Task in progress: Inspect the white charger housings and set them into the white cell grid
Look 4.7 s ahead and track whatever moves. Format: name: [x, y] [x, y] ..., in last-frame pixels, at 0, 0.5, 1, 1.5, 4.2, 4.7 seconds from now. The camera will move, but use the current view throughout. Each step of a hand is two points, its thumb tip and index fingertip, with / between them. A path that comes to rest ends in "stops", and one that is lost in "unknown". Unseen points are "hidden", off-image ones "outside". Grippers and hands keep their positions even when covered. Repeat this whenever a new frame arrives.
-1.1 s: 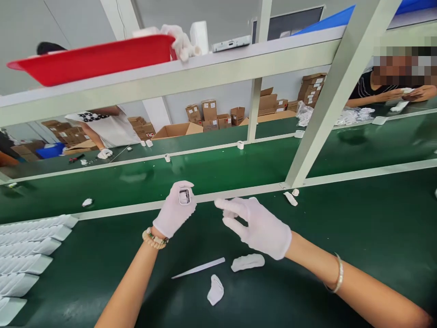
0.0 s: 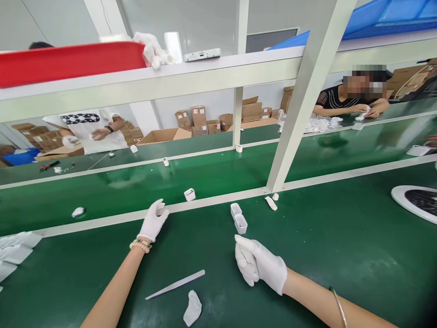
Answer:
white charger housing: [190, 194] [190, 194] [190, 194] [222, 186] hidden hidden
white charger housing: [236, 210] [236, 210] [236, 210] [236, 210] [172, 217] [165, 224]
white insert with circuit board: [79, 212] [79, 212] [79, 212] [79, 212] [177, 216] [179, 221]
rolled white cloth: [244, 264] [248, 266] [235, 270] hidden hidden hidden
left hand: [168, 210]/[164, 199] [169, 212]/[169, 203] [187, 212]/[185, 201] [219, 188]/[216, 184] [187, 224]/[186, 199] [177, 229]/[179, 209]
right hand: [233, 233]/[244, 266] [231, 245]/[255, 275] [219, 286]/[240, 288] [217, 297]/[235, 296] [202, 214]/[192, 206] [200, 223]/[183, 211]

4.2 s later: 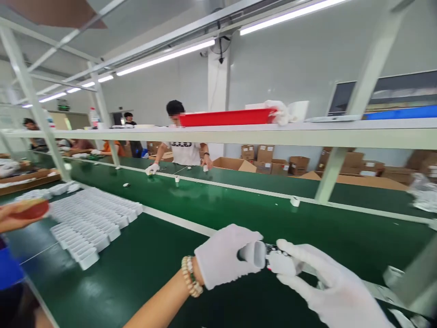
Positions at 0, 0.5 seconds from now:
left hand: [262, 272]/[265, 241] [253, 271]/[260, 249]
right hand: [284, 271]/[271, 253] [280, 281]/[262, 254]

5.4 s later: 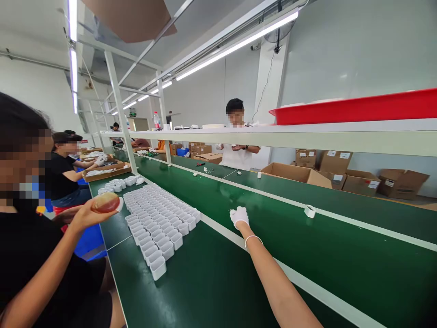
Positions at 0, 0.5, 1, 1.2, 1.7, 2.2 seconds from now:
white charger housing: hidden hidden hidden [389, 320] outside outside
white insert with circuit board: hidden hidden [299, 237] outside hidden hidden

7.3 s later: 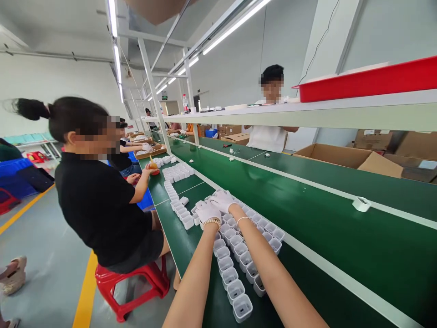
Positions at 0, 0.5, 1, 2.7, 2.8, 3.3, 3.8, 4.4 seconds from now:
grid of white charger housings: [242, 246] [265, 268] [273, 293] [280, 283] [278, 282] [269, 265] stops
left hand: [225, 219]/[221, 212] [242, 234]/[237, 225] [238, 232]/[231, 223] outside [251, 275]/[237, 275] [245, 229]/[245, 235] unknown

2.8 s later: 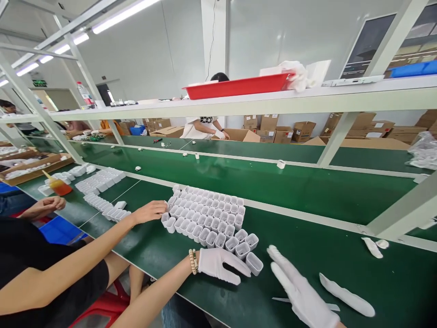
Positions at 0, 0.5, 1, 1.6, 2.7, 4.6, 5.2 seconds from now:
grid of white charger housings: [207, 220] [204, 216] [205, 217] [205, 218] [218, 224] [257, 242] [255, 232]
left hand: [190, 225]/[183, 233] [184, 201]/[185, 207] unknown
right hand: [268, 275]/[262, 256] [249, 250]/[252, 238] [256, 266]/[252, 252] [248, 267]/[247, 248] [182, 195]/[185, 192] [220, 199]/[221, 192] [331, 286]/[329, 265]

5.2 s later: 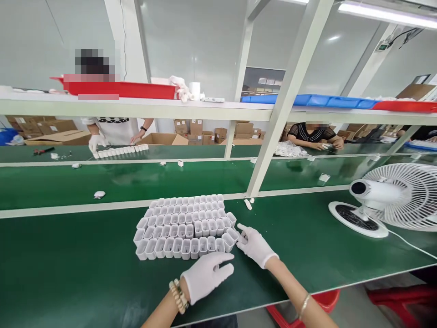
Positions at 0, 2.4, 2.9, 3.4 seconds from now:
grid of white charger housings: [186, 228] [191, 229] [191, 229] [194, 235]

